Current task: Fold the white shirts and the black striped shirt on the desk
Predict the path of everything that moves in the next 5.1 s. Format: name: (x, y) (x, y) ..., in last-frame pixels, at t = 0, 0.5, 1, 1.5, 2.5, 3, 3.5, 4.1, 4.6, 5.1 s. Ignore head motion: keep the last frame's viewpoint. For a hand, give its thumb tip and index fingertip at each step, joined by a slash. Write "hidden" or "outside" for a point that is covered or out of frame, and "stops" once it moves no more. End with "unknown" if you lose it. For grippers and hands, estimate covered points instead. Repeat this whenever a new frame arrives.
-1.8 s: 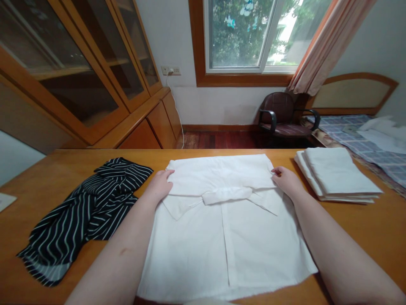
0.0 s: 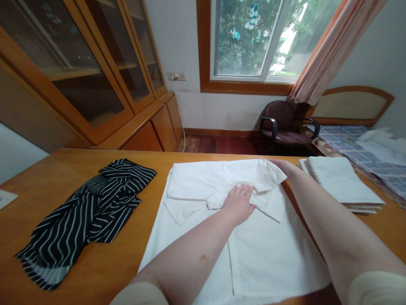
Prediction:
left hand: (256, 206)/(253, 188) (257, 206)/(253, 188) (254, 204)/(254, 188) (246, 201)/(253, 194) (251, 212)/(249, 206) (171, 168)/(172, 164) (175, 165)/(175, 162) (178, 167)/(175, 157) (172, 166)/(173, 162) (178, 165)/(175, 170)

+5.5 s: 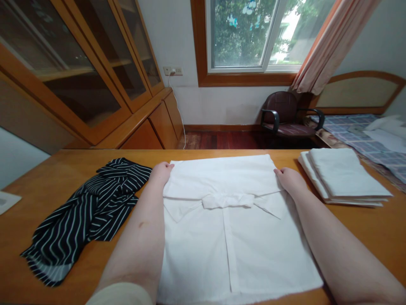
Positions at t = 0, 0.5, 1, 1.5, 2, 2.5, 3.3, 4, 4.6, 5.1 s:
left hand: (174, 165)/(172, 169) (173, 165)/(172, 170) (172, 166)/(171, 169) (185, 162)/(181, 155) (213, 210)/(221, 197) (211, 197)/(211, 200) (169, 181)/(164, 186) (165, 181)/(164, 185) (165, 183)/(163, 187) (174, 178)/(172, 173)
right hand: (276, 169)/(278, 176) (275, 170)/(279, 177) (275, 170)/(279, 176) (275, 169)/(279, 174) (248, 206)/(244, 201) (252, 197)/(250, 200) (283, 178)/(284, 183) (284, 177)/(286, 183) (282, 181)/(284, 187) (275, 181)/(282, 176)

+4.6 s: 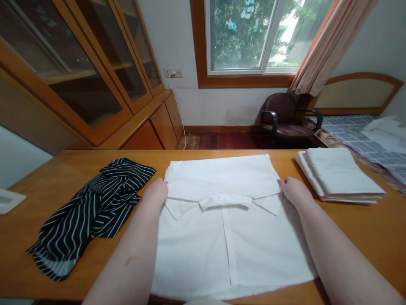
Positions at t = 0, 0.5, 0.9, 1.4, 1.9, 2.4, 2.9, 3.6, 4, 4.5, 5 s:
white collared shirt: (226, 218) (226, 217) (226, 218) (226, 218) (227, 218) (225, 216) (225, 215) (225, 210) (227, 214) (226, 188) (227, 184)
left hand: (165, 182)/(164, 186) (175, 177)/(172, 172) (197, 186)/(192, 173) (208, 168)/(205, 157) (201, 168)/(195, 159) (193, 166)/(185, 158) (181, 161)/(167, 158) (179, 156)/(177, 154) (194, 193)/(197, 187) (201, 175)/(205, 167) (197, 165)/(200, 161)
right hand: (279, 180)/(282, 186) (272, 180)/(279, 175) (253, 189)/(256, 174) (227, 177)/(230, 160) (241, 167)/(247, 157) (250, 163)/(261, 155) (261, 159)/(272, 155) (269, 157)/(268, 156) (263, 196)/(260, 190) (251, 176)/(246, 170) (260, 165)/(256, 166)

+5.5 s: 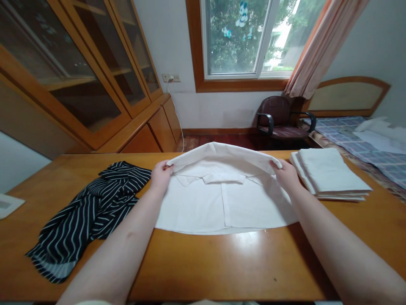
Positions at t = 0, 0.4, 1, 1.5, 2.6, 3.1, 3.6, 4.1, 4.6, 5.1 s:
white collared shirt: (223, 191) (226, 199) (225, 202) (224, 208) (225, 200) (224, 190) (225, 193) (226, 196) stops
left hand: (174, 165)/(173, 162) (172, 180)/(175, 180) (167, 185)/(167, 179) (168, 187)/(170, 186) (170, 189)/(168, 194) (170, 182)/(167, 186) (171, 192)/(174, 190) (168, 203)/(170, 205) (166, 208)/(170, 207) (168, 209)/(165, 210)
right hand: (270, 163)/(269, 164) (274, 178)/(273, 182) unknown

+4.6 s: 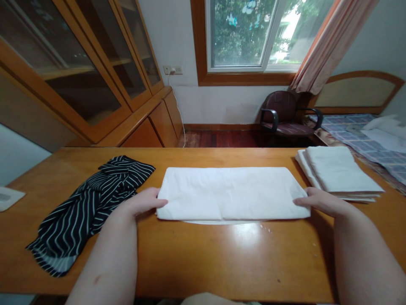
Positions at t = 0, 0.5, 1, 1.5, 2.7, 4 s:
left hand: (167, 205)/(170, 204) (168, 206)/(165, 206) (168, 202)/(161, 198) (217, 224)/(224, 212) (225, 187)/(223, 173) (193, 183)/(176, 172)
right hand: (294, 203)/(296, 205) (289, 202)/(296, 202) (289, 199)/(299, 203) (285, 196)/(298, 204) (240, 185)/(241, 172) unknown

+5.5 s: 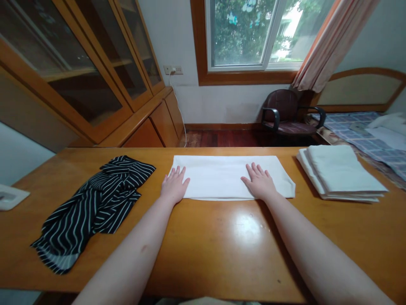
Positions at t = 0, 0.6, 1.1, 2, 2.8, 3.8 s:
white collared shirt: (228, 177) (226, 177) (225, 177) (232, 176) (238, 176) (238, 181)
left hand: (189, 178)/(185, 168) (180, 176)/(171, 169) (175, 180)/(166, 179) (185, 171)/(184, 167) (220, 185)/(224, 178) (205, 190)/(199, 163)

